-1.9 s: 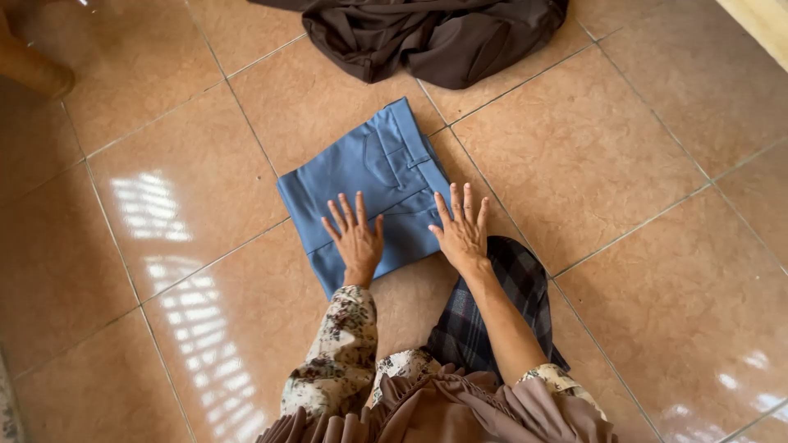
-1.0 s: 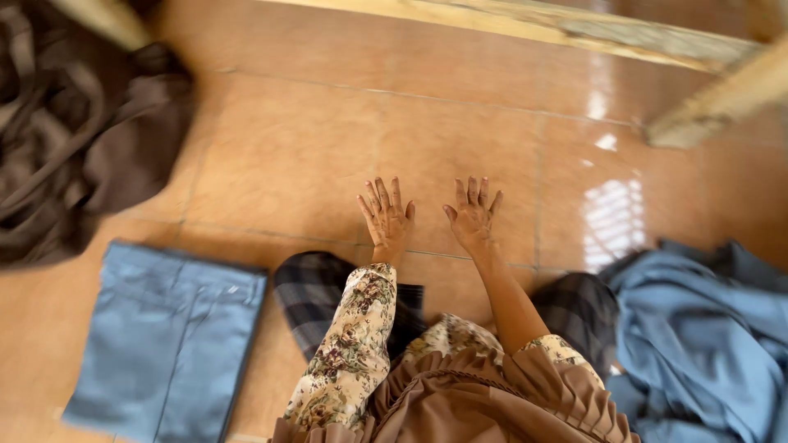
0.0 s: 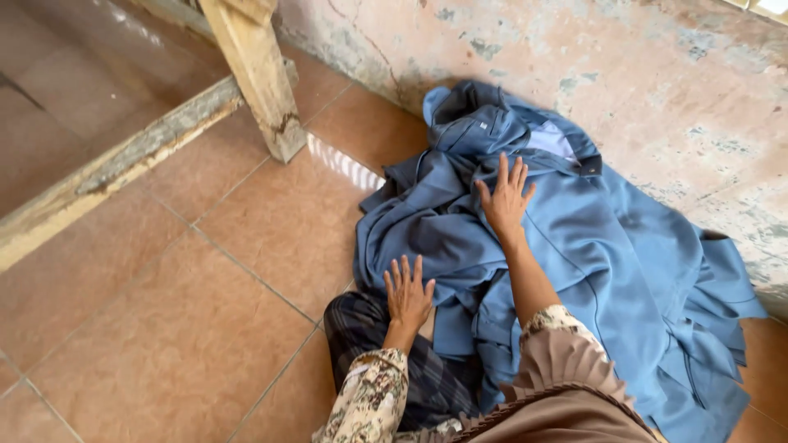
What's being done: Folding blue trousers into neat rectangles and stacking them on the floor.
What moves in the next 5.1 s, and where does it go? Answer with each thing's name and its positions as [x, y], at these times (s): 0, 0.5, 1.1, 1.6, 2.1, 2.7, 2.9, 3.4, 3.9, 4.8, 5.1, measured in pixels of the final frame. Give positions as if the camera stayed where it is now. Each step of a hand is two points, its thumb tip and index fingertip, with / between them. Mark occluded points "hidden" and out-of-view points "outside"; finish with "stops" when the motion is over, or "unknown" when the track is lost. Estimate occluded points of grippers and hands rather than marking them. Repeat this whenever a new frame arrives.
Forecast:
blue trousers: [581, 246] [558, 214] [524, 211] [505, 219] [479, 252] [444, 238] [413, 196] [308, 267] [236, 314] [224, 353] [144, 298]
left hand: [433, 282]/[418, 257] [352, 245]/[359, 234] [357, 281]/[332, 272] [354, 295]/[336, 278] [262, 295]/[265, 297] [227, 213]/[175, 184] [167, 184]/[96, 144] outside outside outside outside
right hand: [477, 184]/[504, 154] [408, 146]/[410, 137] [375, 261]/[369, 252] [355, 247]/[352, 238] [316, 309]/[320, 314] [457, 277]/[437, 269] [520, 179]/[520, 184] [344, 278]/[346, 269] [289, 318]/[272, 314] [262, 301]/[266, 299] [247, 234]/[253, 234]

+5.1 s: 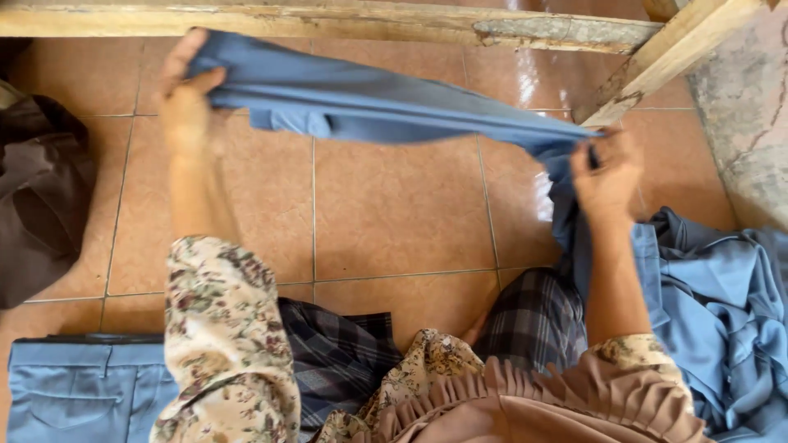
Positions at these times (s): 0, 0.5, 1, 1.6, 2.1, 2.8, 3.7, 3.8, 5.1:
blue trousers: [456, 117] [392, 219] [388, 215] [336, 218] [318, 193] [317, 215] [313, 216] [313, 218] [317, 225]
left hand: [222, 68]/[195, 28] [154, 267]/[153, 261] [338, 220]/[351, 230] [209, 216]/[249, 225] [160, 228]/[207, 226] [179, 229]/[204, 224] [158, 230]/[195, 231] [158, 226]/[196, 229] [363, 278]/[356, 247]
right hand: [581, 145]/[585, 149] [383, 253]/[388, 255] [393, 256]/[403, 252] [461, 234]/[459, 231] [433, 223]/[438, 208] [483, 169]/[479, 154] [445, 272]/[452, 261] [450, 265]/[448, 261] [482, 238]/[497, 239]

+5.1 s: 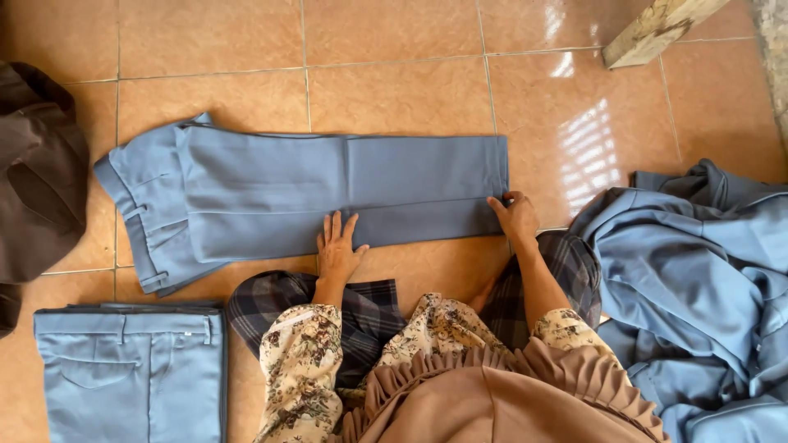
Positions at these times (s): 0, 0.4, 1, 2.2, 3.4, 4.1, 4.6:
blue trousers: [314, 194] [318, 194] [329, 188] [346, 194] [425, 182] [403, 189] [329, 179]
left hand: [364, 247]/[355, 215] [369, 250]/[354, 214] [371, 246]/[357, 216] [362, 229]/[351, 224] [373, 221]/[366, 224] [369, 245]/[345, 251] [385, 185]/[348, 174]
right hand: [490, 199]/[506, 199] [501, 194]/[511, 195] [494, 190]/[506, 187] [447, 197]/[456, 178] [400, 229]/[403, 204] [425, 269]/[428, 218] [393, 248]/[393, 258]

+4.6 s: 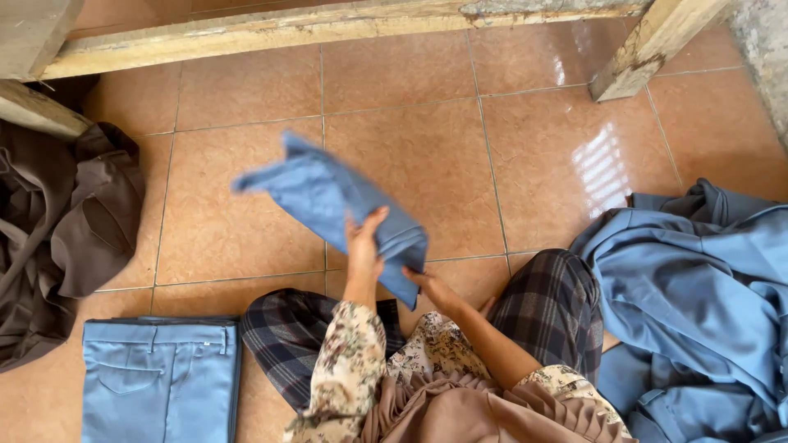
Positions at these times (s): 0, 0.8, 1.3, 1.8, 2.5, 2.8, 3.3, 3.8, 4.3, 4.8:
blue trousers: [345, 209] [412, 213] [398, 247] [196, 341] [196, 418] [197, 424] stops
left hand: [388, 206]/[358, 200] [402, 272]/[388, 273] [352, 291]/[345, 282] outside outside outside [221, 332]/[186, 329] [322, 251]/[298, 241] [516, 220]/[502, 195] [681, 355]/[703, 323]
right hand: [399, 268]/[399, 277] [443, 239]/[445, 246] [470, 233]/[471, 220] [219, 290]/[209, 252] [233, 367]/[217, 352] [207, 372]/[188, 352] [248, 315]/[234, 292] [343, 252]/[340, 226] [535, 229]/[551, 206] outside

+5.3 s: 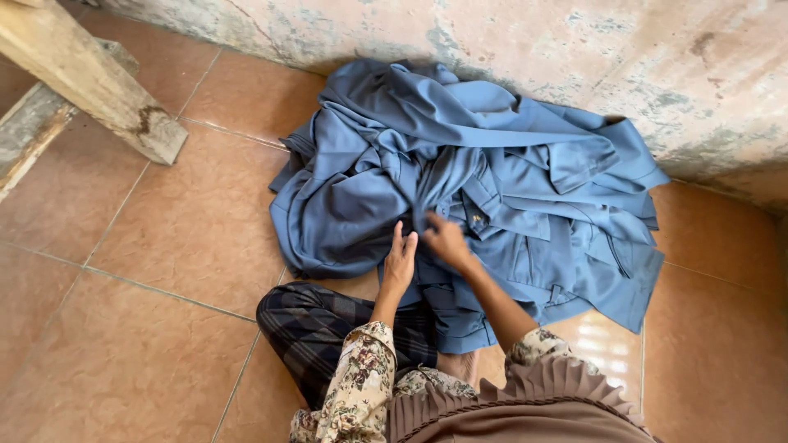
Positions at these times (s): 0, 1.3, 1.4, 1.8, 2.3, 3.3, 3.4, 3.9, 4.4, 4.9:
blue trousers: [431, 197] [373, 250] [369, 247] [359, 245] [308, 231] [279, 317] [277, 312] [214, 336] [162, 404] [148, 422]
left hand: [415, 234]/[399, 222] [313, 255]/[293, 261] [304, 258]/[287, 260] [313, 217]/[266, 203] [195, 262]/[213, 250] [109, 402]/[136, 385] [104, 418]/[136, 401] [27, 407]/outside outside outside
right hand: [428, 231]/[424, 217] [393, 267]/[393, 268] [391, 217]/[395, 206] [358, 241]/[353, 231] [267, 116]/[239, 112] [100, 408]/[59, 404] [131, 420]/[95, 423] [226, 306]/[219, 313] [186, 341]/[172, 346] [207, 402]/[199, 388]

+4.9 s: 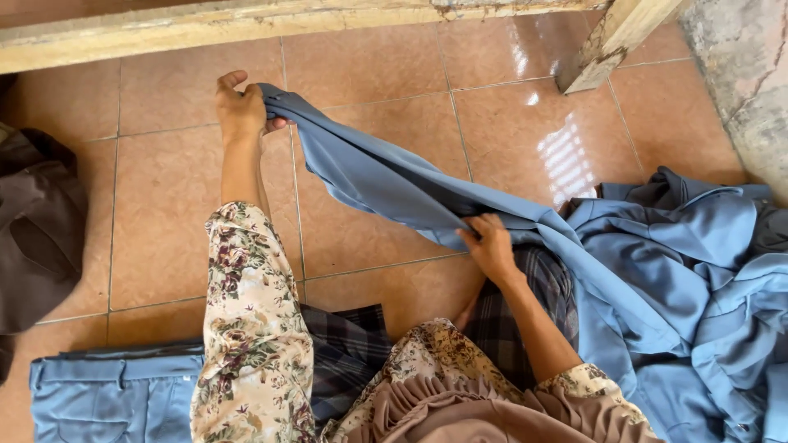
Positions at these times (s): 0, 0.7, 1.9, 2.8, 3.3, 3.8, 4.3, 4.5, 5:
blue trousers: [462, 207] [475, 142] [334, 228] [298, 187] [306, 229] [303, 233] [304, 230] [297, 234] [310, 234]
left hand: [251, 89]/[243, 77] [246, 104]/[237, 90] [230, 279]/[247, 280] [168, 186]/[203, 179] [190, 271]/[201, 282] [300, 279]/[294, 250] [271, 271]/[281, 272] [283, 276]/[287, 275] [285, 271]/[291, 271]
right hand: [460, 234]/[464, 221] [567, 125]/[569, 117] [338, 257]/[347, 261] [448, 175]/[431, 170] [451, 256]/[449, 254] [421, 218]/[441, 209] [425, 248]/[435, 242] [427, 266]/[433, 268] [448, 239]/[454, 238]

